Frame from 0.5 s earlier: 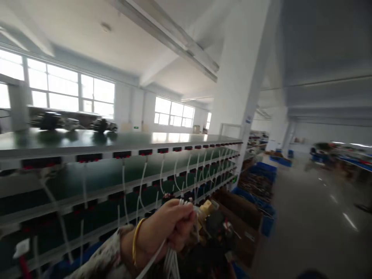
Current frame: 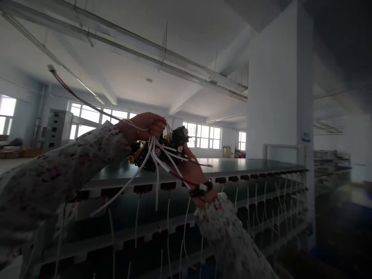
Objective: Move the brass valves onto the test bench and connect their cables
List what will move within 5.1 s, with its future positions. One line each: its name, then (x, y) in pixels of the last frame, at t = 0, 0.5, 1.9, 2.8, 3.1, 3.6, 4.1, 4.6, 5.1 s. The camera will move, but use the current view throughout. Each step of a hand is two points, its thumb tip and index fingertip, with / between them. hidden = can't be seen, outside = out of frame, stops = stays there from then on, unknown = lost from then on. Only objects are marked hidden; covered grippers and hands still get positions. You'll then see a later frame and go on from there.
bunch of brass valves with white cables: (160, 151) (158, 149) (150, 155) (145, 156) (151, 158) (147, 158) (151, 156) (153, 158) (147, 158)
brass valve with black actuator: hidden hidden hidden (126, 155) (135, 158) (127, 157) (136, 157) (129, 158) (129, 158)
left hand: (165, 121)/(163, 121) (163, 133)/(161, 136) (148, 148)/(148, 154) (129, 155)/(136, 151) (146, 163)/(145, 158) (127, 157)/(118, 160) (137, 164)/(135, 161) (154, 155)/(150, 158) (149, 149)/(152, 151)
right hand: (187, 142)/(169, 145) (166, 157)/(168, 146) (156, 150)/(156, 152) (152, 160)/(152, 161) (159, 160)/(157, 161) (157, 165)/(154, 164) (163, 161)/(156, 154) (164, 159)/(166, 165) (148, 157)/(151, 156)

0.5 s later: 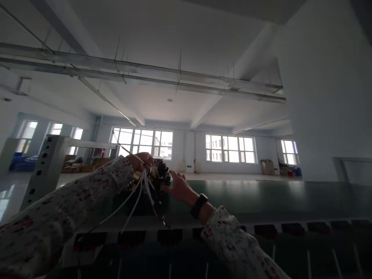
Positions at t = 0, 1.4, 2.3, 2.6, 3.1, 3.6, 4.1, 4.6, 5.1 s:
bunch of brass valves with white cables: (152, 177) (146, 184) (139, 186) (148, 188) (143, 188) (147, 185) (152, 187) (145, 187) (152, 186)
brass valve with black actuator: hidden hidden (111, 186) (125, 189) (117, 187) (130, 186) (120, 188) (120, 188) hidden
left hand: (160, 154)/(158, 158) (140, 176)/(142, 183) (120, 184)/(131, 177) (142, 195)/(144, 187) (120, 186)/(113, 189) (135, 194)/(134, 189) (152, 183)/(150, 186) (145, 176)/(151, 177) (146, 184)/(148, 188)
right hand: (163, 189)/(169, 172) (154, 176)/(155, 179) (146, 193)/(148, 194) (157, 192)/(155, 192) (154, 200)/(150, 198) (162, 194)/(153, 183) (166, 190)/(169, 199) (148, 184)/(154, 183) (174, 187)/(175, 189)

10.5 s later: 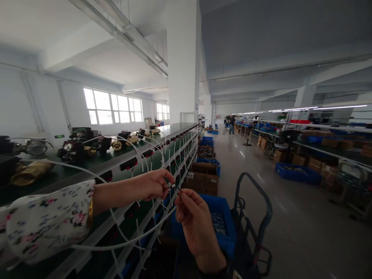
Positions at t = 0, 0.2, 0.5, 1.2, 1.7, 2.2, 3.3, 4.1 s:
brass valve with black actuator: (24, 172) (24, 172) (24, 172) (24, 172) (24, 172) (24, 172) (24, 172) (61, 157)
white valve cable: (122, 244) (119, 246) (115, 242) (118, 237) (123, 238) (146, 235) (118, 248) (114, 202)
white test lead with connector: (171, 186) (168, 184) (164, 184) (163, 191) (163, 192) hidden (160, 203) hidden
left hand: (161, 195)/(174, 184) (154, 195)/(171, 185) (160, 191)/(168, 184) (164, 192)/(164, 197) (163, 195)/(161, 201) unknown
right hand: (183, 192)/(180, 194) (179, 192)/(177, 192) (175, 188)/(173, 193) (167, 191)/(167, 193) (167, 193)/(165, 195) (173, 201)/(173, 200) (162, 204)/(161, 207) (134, 178)/(141, 175)

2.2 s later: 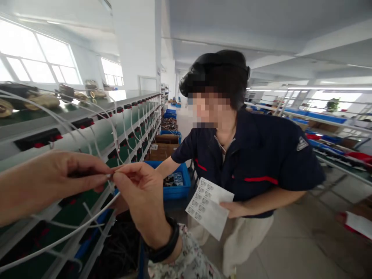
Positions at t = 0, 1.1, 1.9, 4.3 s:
white valve cable: (61, 239) outside (9, 201) (106, 194)
white test lead with connector: hidden (100, 183) hidden (124, 170)
right hand: (117, 177)/(119, 175) (102, 183)/(102, 187) (50, 158)/(70, 152) (158, 192)/(158, 196)

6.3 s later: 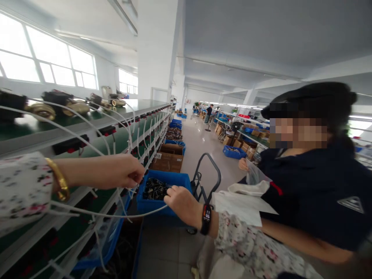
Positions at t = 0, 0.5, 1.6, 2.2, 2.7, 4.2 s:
white valve cable: (113, 215) (104, 220) (96, 221) (96, 215) (105, 222) (60, 234)
white test lead with connector: (139, 183) (135, 177) (139, 171) (139, 161) (126, 177) (130, 184)
left hand: (131, 184)/(130, 188) (128, 175)/(132, 181) (135, 173)/(141, 174) (127, 170)/(143, 163) (124, 181)/(123, 185) (130, 183)/(131, 185)
right hand: (170, 201)/(169, 206) (160, 186)/(162, 187) (148, 172)/(150, 174) (144, 169)/(145, 174) (144, 171)/(144, 175) (139, 188)/(136, 194)

